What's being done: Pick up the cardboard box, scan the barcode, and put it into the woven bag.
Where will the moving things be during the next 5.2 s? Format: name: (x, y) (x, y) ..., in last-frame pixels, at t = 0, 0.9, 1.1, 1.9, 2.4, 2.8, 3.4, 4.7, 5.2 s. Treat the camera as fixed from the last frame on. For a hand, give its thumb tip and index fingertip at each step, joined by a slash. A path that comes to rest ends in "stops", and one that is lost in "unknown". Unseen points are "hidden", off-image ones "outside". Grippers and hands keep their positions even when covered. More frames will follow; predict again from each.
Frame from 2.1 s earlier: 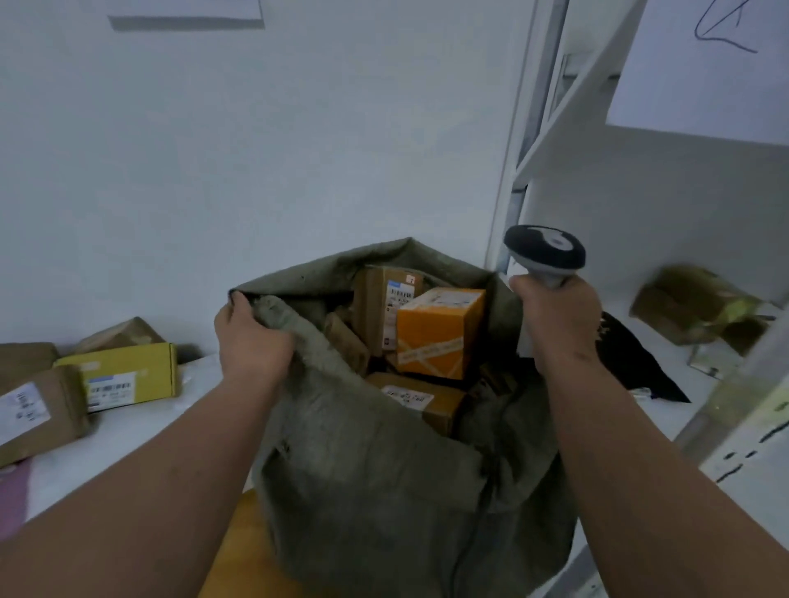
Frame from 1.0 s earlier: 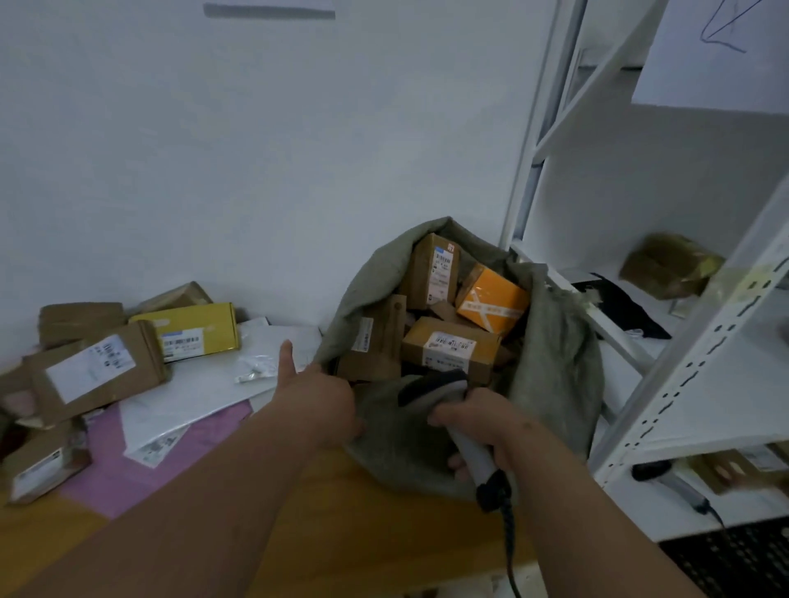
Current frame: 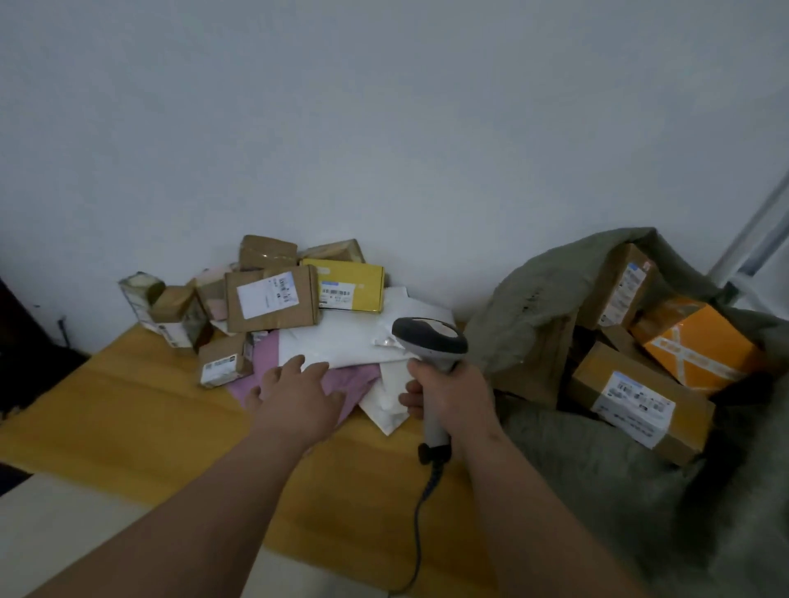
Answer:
gray and black barcode scanner: (433, 367) (258, 353) (242, 355) (265, 357) (342, 372) (376, 370) (374, 376) (325, 405) (339, 414)
small brown cardboard box with QR label: (226, 360) (212, 349) (217, 354) (229, 342) (290, 345) (318, 359) (307, 371) (273, 355) (290, 360)
left hand: (341, 381)/(324, 354) (205, 373)/(201, 365) (202, 373)/(202, 370) (206, 360)/(208, 353) (264, 360)/(263, 352) (296, 361)/(295, 345) (290, 383)/(294, 367) (261, 358)/(263, 341) (278, 362)/(279, 343)
right hand: (407, 369)/(408, 381) (241, 352)/(248, 360) (225, 354)/(233, 357) (248, 350)/(257, 353) (321, 365)/(327, 364) (355, 364)/(362, 352) (354, 365)/(355, 362) (309, 399)/(303, 406) (320, 405)/(317, 411)

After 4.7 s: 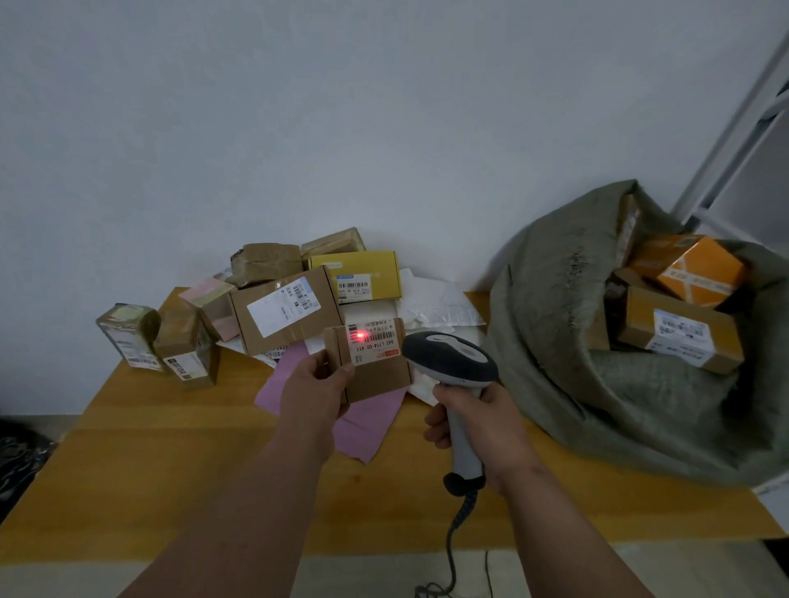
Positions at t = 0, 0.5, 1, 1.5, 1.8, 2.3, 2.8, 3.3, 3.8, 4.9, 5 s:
gray and black barcode scanner: (454, 392) (470, 398) (556, 350) (741, 312) (750, 296) (676, 296) (506, 311) (363, 335) (266, 321) (188, 314) (188, 315)
small brown cardboard box with QR label: (369, 358) (386, 358) (460, 307) (655, 285) (674, 270) (651, 274) (630, 278) stops
tape-wrapped cardboard box with large label: (131, 337) (131, 337) (131, 337) (131, 337) (131, 337) (131, 337) (131, 337) (131, 337) (131, 337) (124, 345) (94, 346)
left hand: (348, 364)/(336, 347) (367, 364)/(354, 345) (449, 303)/(422, 290) (636, 264)/(630, 264) (601, 285)/(567, 264) (557, 252)/(554, 240) (398, 298)/(381, 291) (251, 352)/(239, 343) (175, 349)/(146, 350) (98, 342)/(87, 334) (81, 342)/(66, 349)
right hand: (434, 391)/(430, 399) (448, 394)/(443, 401) (534, 347)/(537, 336) (726, 299)/(716, 294) (737, 274)/(729, 276) (661, 284)/(660, 282) (485, 305)/(483, 303) (343, 333)/(346, 334) (247, 322)/(252, 325) (168, 311)/(176, 312) (167, 311)/(175, 316)

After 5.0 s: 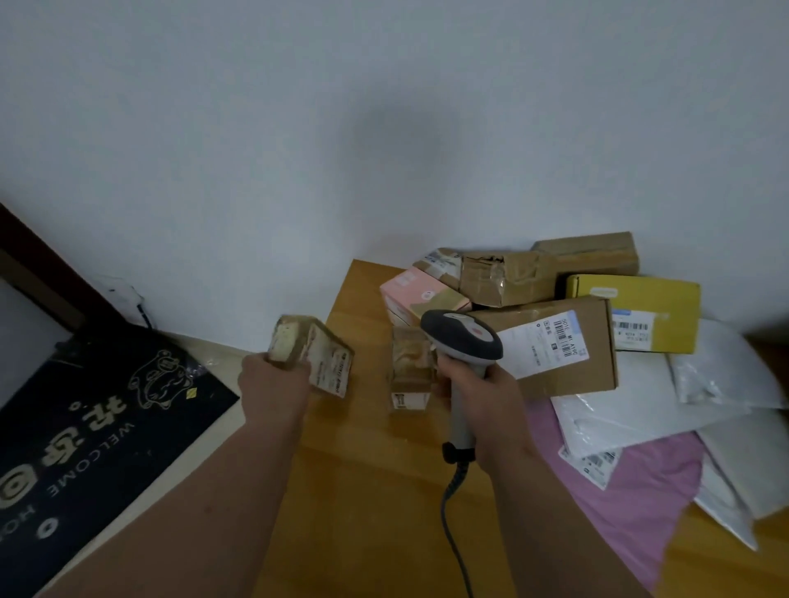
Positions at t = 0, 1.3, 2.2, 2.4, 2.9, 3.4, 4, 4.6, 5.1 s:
gray and black barcode scanner: (461, 367) outside outside outside outside outside outside outside outside
tape-wrapped cardboard box with large label: (312, 355) (516, 406) (678, 455) (725, 466) outside outside outside outside outside
left hand: (311, 360)/(288, 358) (520, 492)/(484, 464) (701, 563)/(671, 540) (756, 578)/(731, 558) outside outside outside outside outside
right hand: (437, 358)/(438, 360) outside outside outside outside outside outside outside outside

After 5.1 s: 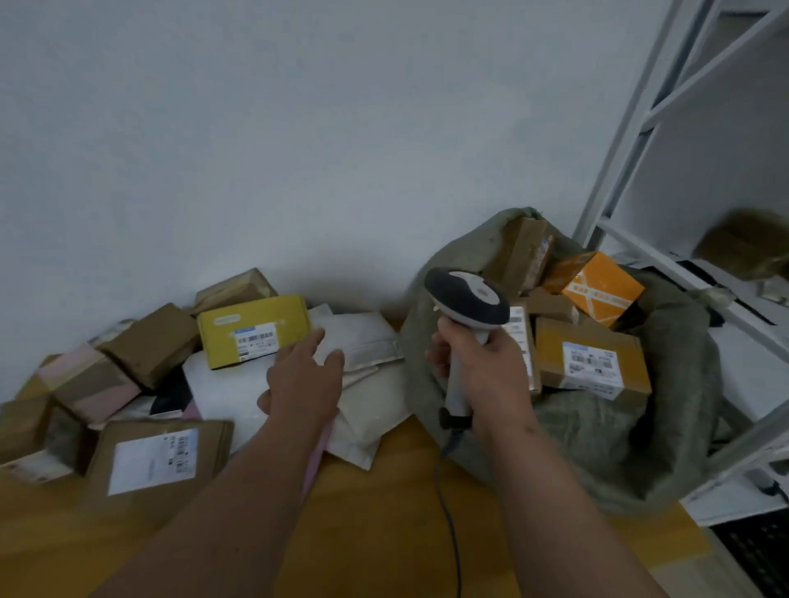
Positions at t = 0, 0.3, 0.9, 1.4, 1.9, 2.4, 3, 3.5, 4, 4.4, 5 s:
gray and black barcode scanner: (465, 330) (303, 434) (226, 436) (219, 427) (227, 422) (201, 471) (278, 510) (405, 509) (442, 464) (511, 423) (663, 365)
wide flat brown cardboard box: (158, 466) (158, 460) (191, 467) (191, 487) (222, 484) (218, 501) (276, 413) (329, 407) (331, 366) (424, 306) (560, 315)
left hand: (338, 345)/(319, 325) (181, 441)/(171, 432) (117, 498)/(89, 501) (118, 488)/(81, 496) (106, 459)/(87, 471) (73, 567)/(85, 538) (170, 526)/(162, 509) (273, 524)/(261, 506) (288, 475)/(277, 458) (379, 385)/(368, 356) (505, 302)/(477, 284)
right hand: (441, 320)/(443, 328) (280, 428)/(283, 440) (205, 434)/(208, 442) (204, 426)/(211, 422) (209, 416)/(211, 420) (161, 451)/(191, 457) (250, 504)/(245, 523) (379, 499)/(370, 520) (414, 449)/(412, 467) (467, 406)/(484, 395) (624, 345)/(636, 344)

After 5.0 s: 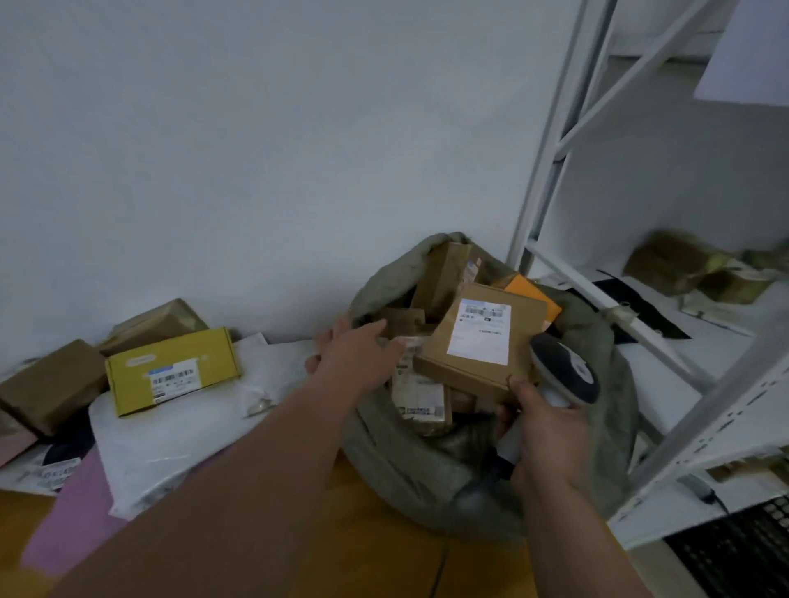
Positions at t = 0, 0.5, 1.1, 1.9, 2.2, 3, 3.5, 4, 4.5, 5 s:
gray and black barcode scanner: (550, 392) (442, 315) (398, 349) (15, 526) outside outside outside outside outside outside
green woven bag: (493, 401) (482, 389) (423, 391) stops
wide flat brown cardboard box: (482, 339) (378, 313) stops
left hand: (401, 333)/(381, 314) (335, 271)/(305, 261) (274, 337)/(261, 316) outside outside outside outside outside outside outside
right hand: (514, 374)/(528, 371) (417, 306)/(423, 309) (371, 341)/(372, 344) outside outside outside outside outside outside outside

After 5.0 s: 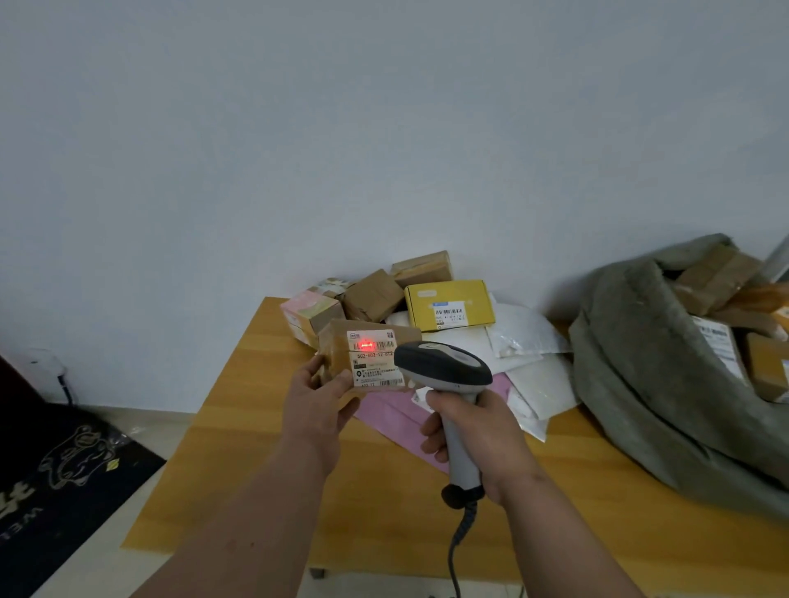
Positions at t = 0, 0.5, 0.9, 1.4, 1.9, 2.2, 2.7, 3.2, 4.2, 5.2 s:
gray and black barcode scanner: (449, 401) (466, 401) (616, 378) outside outside outside outside outside (518, 333) (503, 304)
green woven bag: (684, 376) (684, 376) (684, 376) (684, 376) (684, 376) (684, 376) (710, 393) (716, 385) (647, 381) (647, 381)
narrow taped brown cardboard box: (370, 355) (383, 352) (493, 334) (671, 323) (787, 335) outside (709, 278) (709, 278) (709, 278) hidden
left hand: (348, 374)/(327, 354) (361, 367)/(343, 346) (463, 337)/(456, 331) (646, 314)/(643, 311) (770, 306)/(769, 320) (788, 292)/(777, 273) (681, 266)/(665, 261) (657, 244)/(623, 228) (412, 334)/(393, 330) (421, 313)/(418, 303)
right hand: (426, 397)/(423, 407) (442, 395)/(439, 404) (591, 367)/(601, 364) (779, 349)/(755, 348) outside outside (785, 286)/(776, 289) (776, 276)/(757, 284) (499, 327)/(499, 331) (489, 296)/(495, 296)

